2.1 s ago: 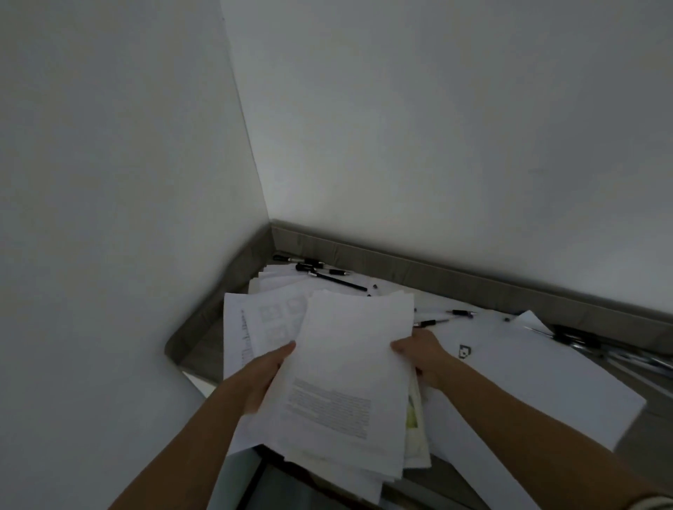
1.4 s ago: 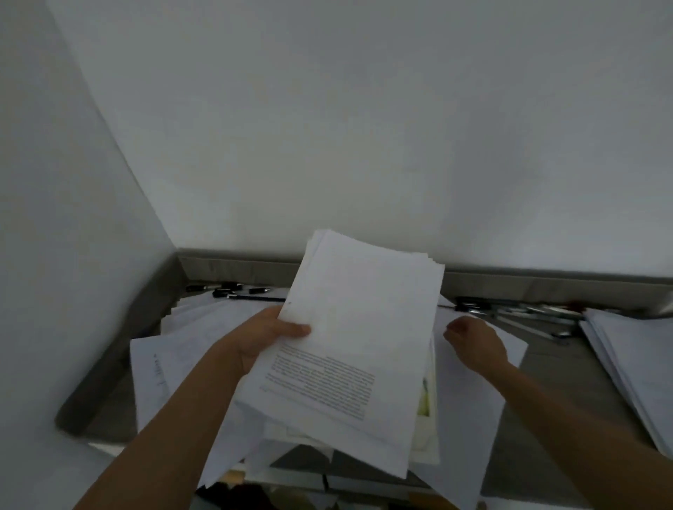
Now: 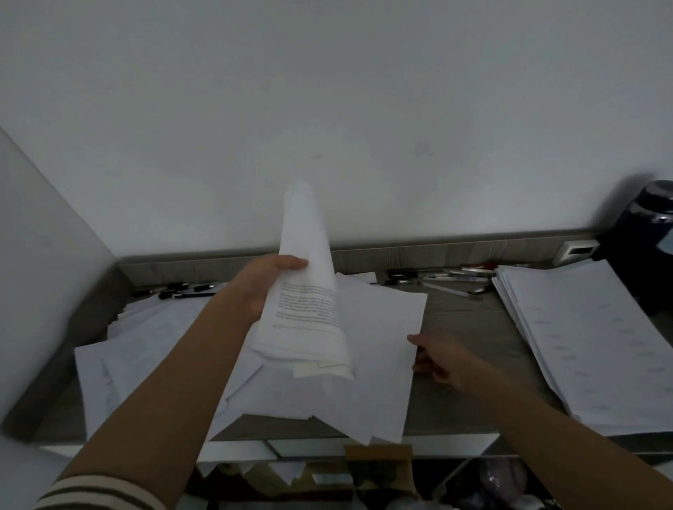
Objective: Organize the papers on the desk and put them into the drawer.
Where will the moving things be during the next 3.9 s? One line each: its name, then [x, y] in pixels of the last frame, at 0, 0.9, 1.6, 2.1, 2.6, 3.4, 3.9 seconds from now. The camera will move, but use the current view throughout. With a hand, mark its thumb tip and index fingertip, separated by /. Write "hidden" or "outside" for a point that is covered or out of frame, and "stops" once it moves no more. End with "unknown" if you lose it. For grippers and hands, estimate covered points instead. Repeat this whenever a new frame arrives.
stack of papers with a short paragraph on top: [303, 289] [352, 363] [373, 285] [341, 280] [177, 371] [126, 391] [114, 361]
sheets printed with a grey grid: [131, 363] [131, 363] [131, 363] [131, 363] [131, 363] [249, 381] [261, 373]
left hand: [308, 267]/[311, 271] [324, 344]/[326, 338] [338, 293]/[330, 274] [309, 289]/[300, 277] [151, 373]/[152, 363] [103, 395]/[100, 393] [91, 370]/[104, 364]
right hand: [409, 337]/[412, 352] [392, 345]/[396, 340] [403, 296]/[404, 276] [374, 287]/[374, 278] [221, 339]/[221, 335] [191, 354]/[200, 351] [182, 309]/[197, 321]

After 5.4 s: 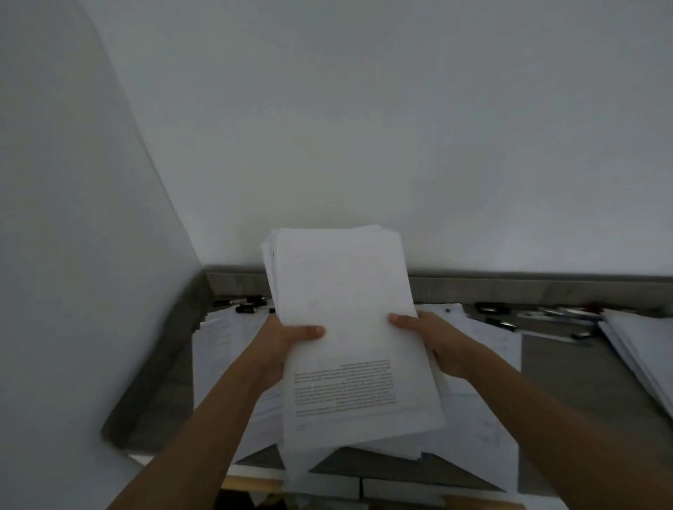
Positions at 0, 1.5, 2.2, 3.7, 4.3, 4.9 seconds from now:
stack of papers with a short paragraph on top: [349, 334] outside outside stops
sheet with black square markers: [441, 350] [441, 350] [441, 350] [454, 326] [352, 402] [340, 385]
blank white sheets: hidden [349, 394] [349, 394] [349, 394] [349, 394] [427, 326]
left hand: [328, 336]/[325, 310] outside [473, 376]/[462, 362] [358, 298]/[371, 313] [330, 379]/[320, 374] [317, 372]/[306, 367]
right hand: [389, 318]/[382, 320] outside [572, 363]/[569, 351] [562, 303]/[579, 304] [419, 343]/[426, 351] [443, 303]/[450, 307]

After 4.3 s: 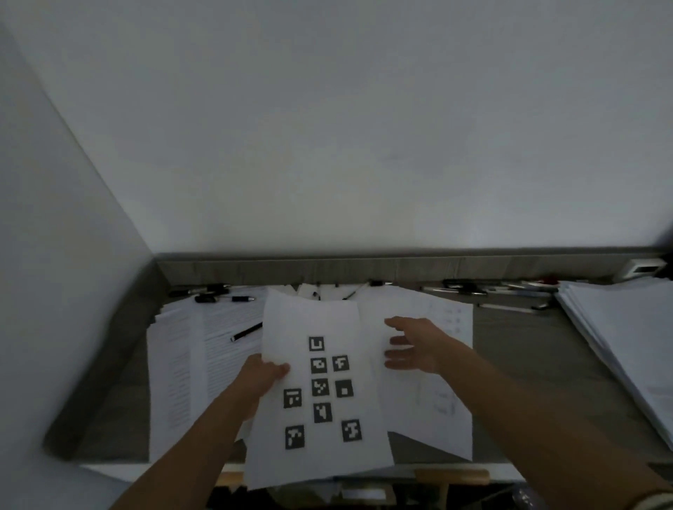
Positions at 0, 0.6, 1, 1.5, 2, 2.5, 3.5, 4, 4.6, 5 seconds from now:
sheet with black square markers: [319, 387] [305, 373] [327, 397] hidden hidden hidden hidden hidden hidden hidden
blank white sheets: [379, 315] [389, 309] [415, 297] [353, 399] [352, 398] [347, 421] hidden hidden hidden hidden
sheet with handwritten notes: [431, 389] [431, 389] [431, 389] [431, 389] [424, 350] [409, 314] [312, 392] [305, 392] hidden hidden
sheet of dense printed text: hidden hidden hidden hidden hidden hidden [366, 324] [419, 310] [362, 431] [291, 429]
left hand: [294, 368]/[283, 363] [280, 363]/[269, 357] [306, 367]/[296, 358] [328, 378]/[319, 374] [326, 379]/[319, 373] [317, 369]/[314, 371] [274, 374]/[268, 366] [271, 379]/[264, 369] [288, 385]/[297, 392] [252, 424]/[251, 407]
right hand: [382, 326]/[389, 333] [403, 286]/[410, 290] [459, 260]/[456, 264] [400, 352]/[407, 351] [429, 357]/[432, 350] [444, 296]/[441, 288] [353, 347]/[361, 347] [427, 280]/[429, 275] [387, 404]/[384, 388] [351, 378]/[353, 371]

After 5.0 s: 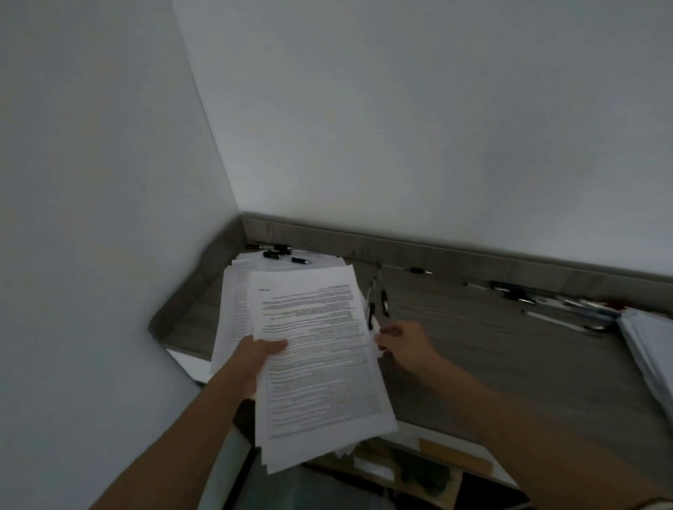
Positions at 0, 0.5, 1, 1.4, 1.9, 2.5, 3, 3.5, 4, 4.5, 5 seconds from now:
sheet of dense printed text: [318, 363] [257, 332] [286, 334] [276, 346] [259, 344] [287, 335] [288, 366] hidden hidden hidden hidden
bundle of printed pages: [240, 300] [313, 300] [319, 298] [317, 297] [333, 284] [389, 249] [360, 311] [337, 341] [340, 191] [328, 233] [329, 228]
left hand: [289, 348]/[291, 337] [227, 321]/[228, 317] [260, 321]/[263, 313] [254, 332]/[258, 326] [237, 341]/[244, 339] [259, 330]/[264, 326] [301, 320]/[310, 334] [319, 341]/[317, 334] [325, 239]/[329, 215] [322, 234]/[322, 216] [324, 245]/[322, 232]
right hand: [376, 338]/[380, 334] [335, 309]/[349, 303] [333, 302]/[345, 306] [329, 300]/[336, 303] [358, 279]/[363, 279] [455, 221]/[450, 220] [418, 318]/[414, 318] [385, 350]/[379, 341] [395, 238]/[393, 222] [377, 246]/[378, 232] [378, 253]/[381, 242]

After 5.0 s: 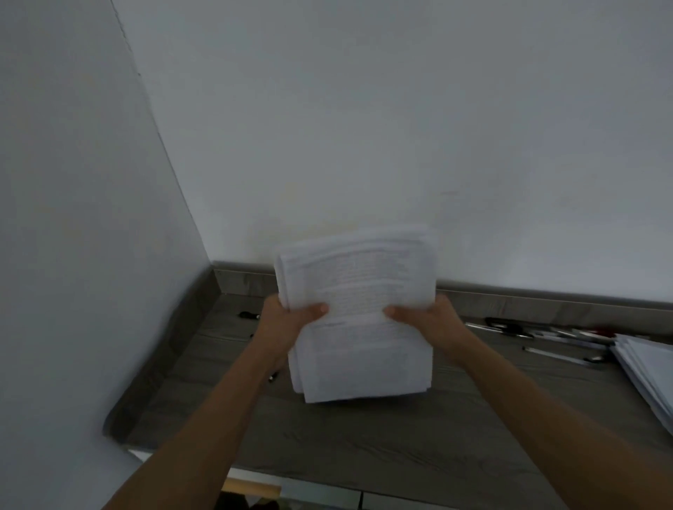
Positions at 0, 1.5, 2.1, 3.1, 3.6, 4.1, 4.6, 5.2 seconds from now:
bundle of printed pages: [357, 313] [370, 324] [472, 385] outside hidden hidden hidden hidden
thick stack of papers: [646, 379] [646, 379] [646, 379] [646, 379] outside outside outside outside
left hand: [328, 311]/[323, 293] [345, 347]/[340, 322] [437, 354]/[439, 346] outside outside outside outside outside
right hand: [388, 313]/[389, 299] [396, 342]/[394, 319] [515, 366]/[504, 363] outside outside outside outside outside

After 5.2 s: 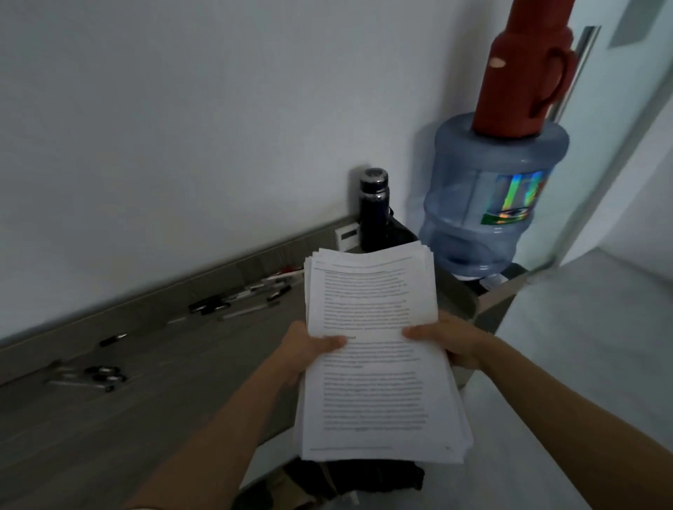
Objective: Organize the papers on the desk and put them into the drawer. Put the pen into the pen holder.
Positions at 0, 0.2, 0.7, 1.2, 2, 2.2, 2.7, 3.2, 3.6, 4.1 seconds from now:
thick stack of papers: [376, 352] [413, 417] [440, 456] [381, 404] [376, 390] [374, 400] [374, 400] hidden hidden hidden
left hand: [346, 341]/[342, 330] [326, 369]/[318, 363] [306, 392]/[298, 373] [304, 389]/[297, 374] [306, 388]/[301, 375] [291, 396]/[289, 387] [77, 482]/[86, 464] outside outside outside
right hand: [405, 336]/[397, 322] [442, 418]/[439, 394] [472, 476]/[474, 463] [377, 384]/[382, 399] [377, 397]/[388, 406] [374, 406]/[379, 412] [197, 422]/[209, 413] [14, 430]/[26, 420] outside outside

